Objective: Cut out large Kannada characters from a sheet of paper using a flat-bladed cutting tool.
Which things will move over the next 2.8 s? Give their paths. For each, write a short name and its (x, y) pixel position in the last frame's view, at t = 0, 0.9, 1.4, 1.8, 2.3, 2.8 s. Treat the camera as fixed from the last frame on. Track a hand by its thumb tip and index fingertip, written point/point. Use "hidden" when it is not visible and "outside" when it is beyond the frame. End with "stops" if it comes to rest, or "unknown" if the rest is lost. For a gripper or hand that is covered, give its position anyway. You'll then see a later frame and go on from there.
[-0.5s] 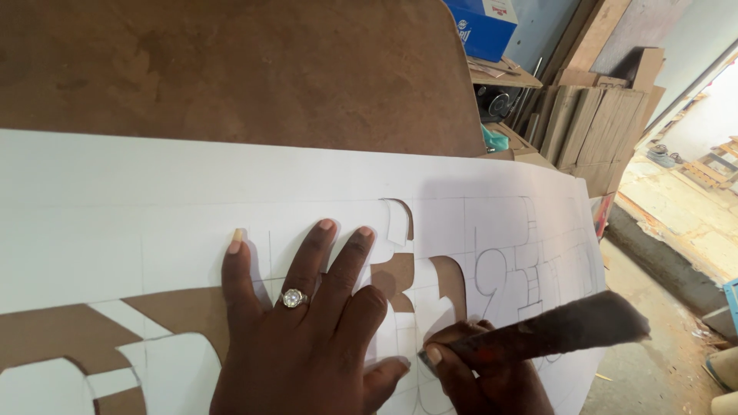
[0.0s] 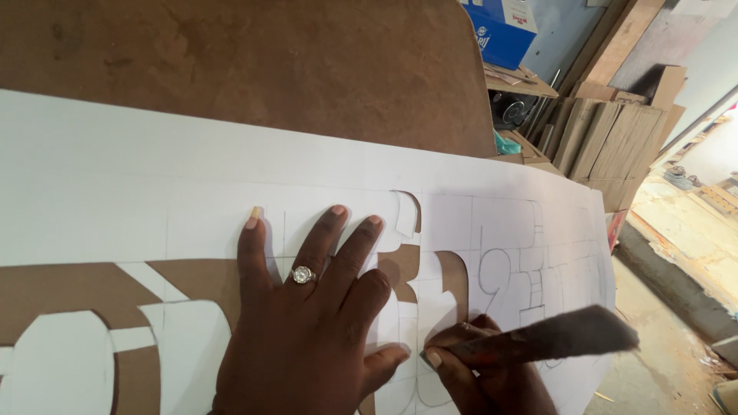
flat-bladed metal cutting tool: (535, 340) (531, 407) (511, 400) (500, 397) (490, 394) (488, 386)
left hand: (402, 357)/(381, 279) (411, 370)/(391, 282) (409, 362)/(388, 285) (416, 364)/(399, 281) (422, 370)/(404, 283) (387, 377)/(402, 354)
right hand: (434, 356)/(429, 353) (445, 383)/(440, 382) unknown

